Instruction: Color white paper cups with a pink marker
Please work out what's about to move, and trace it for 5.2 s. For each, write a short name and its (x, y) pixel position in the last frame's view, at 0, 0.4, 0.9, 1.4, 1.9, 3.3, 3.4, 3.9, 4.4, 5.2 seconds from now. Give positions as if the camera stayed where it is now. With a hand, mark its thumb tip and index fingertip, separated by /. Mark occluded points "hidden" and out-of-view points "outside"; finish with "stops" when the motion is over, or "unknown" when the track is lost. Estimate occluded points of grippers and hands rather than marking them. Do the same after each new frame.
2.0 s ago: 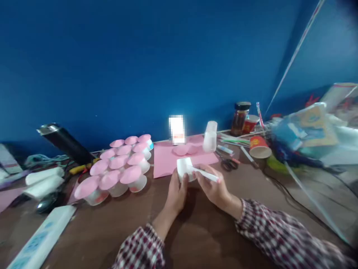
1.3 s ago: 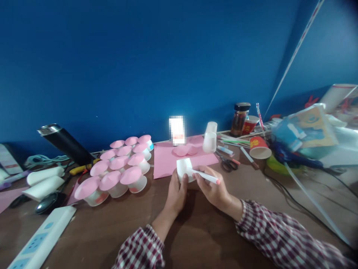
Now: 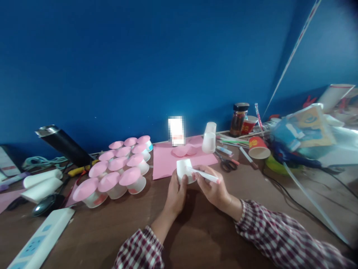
left hand: (185, 175)/(185, 169) (184, 175)/(185, 169) (184, 174)/(185, 169) (184, 174)/(184, 170) (185, 175)/(185, 170) (185, 175)/(185, 170) (185, 175)/(185, 169) (184, 175)/(184, 170) (184, 175)/(184, 170) (175, 172)/(179, 166)
right hand: (197, 174)/(194, 171) (198, 172)/(195, 169) (199, 173)/(196, 169) (199, 173)/(196, 172) (197, 175)/(194, 171) (198, 173)/(195, 170) (198, 174)/(195, 170) (198, 175)/(195, 171) (197, 176)/(194, 172) (202, 170)/(198, 164)

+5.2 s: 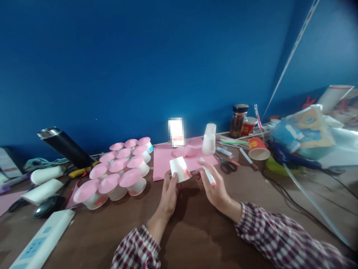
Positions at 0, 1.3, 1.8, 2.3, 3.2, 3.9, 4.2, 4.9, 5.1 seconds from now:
white paper cup with pink patch: (180, 169) (188, 171) (184, 174) (186, 172) (185, 167) (189, 165) (190, 162) (186, 165) (186, 165)
white marker with pink end: (209, 176) (208, 173) (203, 174) (205, 172) (204, 174) (208, 171) (207, 171) (202, 173) (202, 173)
right hand: (201, 171)/(198, 166) (199, 176)/(201, 173) (198, 178)/(200, 175) (199, 176)/(200, 173) (198, 177)/(198, 176) (201, 172)/(202, 174) (201, 172)/(202, 174) (197, 176)/(196, 176) (196, 177)/(196, 176)

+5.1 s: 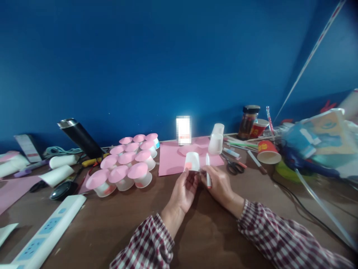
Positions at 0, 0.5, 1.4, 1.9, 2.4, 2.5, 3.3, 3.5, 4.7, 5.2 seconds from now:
left hand: (188, 169)/(192, 170) (185, 169)/(188, 169) (185, 168)/(190, 166) (184, 169)/(189, 167) (182, 169)/(186, 168) (181, 169)/(186, 167) (178, 166)/(188, 166) (183, 169)/(188, 167) (186, 171)/(188, 170) (185, 171)/(188, 170)
right hand: (202, 175)/(201, 174) (202, 175)/(201, 173) (202, 172)/(201, 167) (202, 172)/(201, 168) (204, 171)/(202, 165) (205, 171)/(203, 164) (205, 172)/(202, 176) stops

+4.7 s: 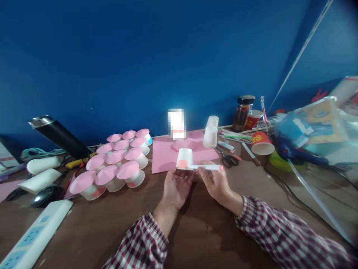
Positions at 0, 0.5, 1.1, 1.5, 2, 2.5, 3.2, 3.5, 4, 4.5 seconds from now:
left hand: (179, 168)/(181, 167) (179, 168)/(181, 166) (180, 168)/(183, 166) (184, 168)/(185, 167) stops

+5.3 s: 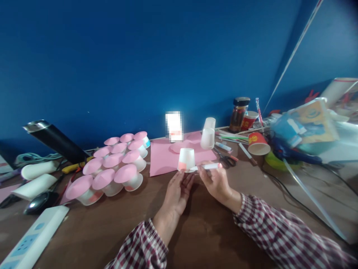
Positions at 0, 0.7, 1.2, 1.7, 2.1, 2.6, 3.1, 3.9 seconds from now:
white marker with pink end: (206, 167) (206, 167) (207, 166) (207, 166) (207, 166) (207, 166) (209, 165) (218, 160)
right hand: (200, 167)/(196, 167) (199, 168)/(196, 169) (200, 167)/(198, 167) (201, 166)/(199, 167) (200, 167)/(199, 167) (200, 167)/(198, 167) (202, 165)/(200, 167) (209, 160)/(205, 161)

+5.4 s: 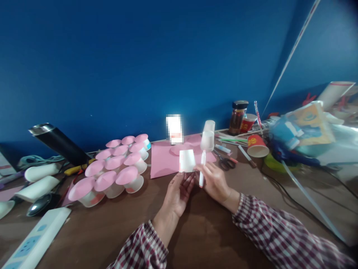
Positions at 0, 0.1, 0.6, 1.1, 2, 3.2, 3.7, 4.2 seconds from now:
white marker with pink end: (202, 170) (202, 170) (205, 170) (212, 170) (208, 168) stops
right hand: (200, 172)/(194, 170) (200, 172)/(194, 170) (199, 173)/(195, 167) (206, 168)/(200, 172) (202, 167)/(199, 172) (203, 165)/(200, 170) (203, 166)/(201, 173) (203, 166)/(202, 174)

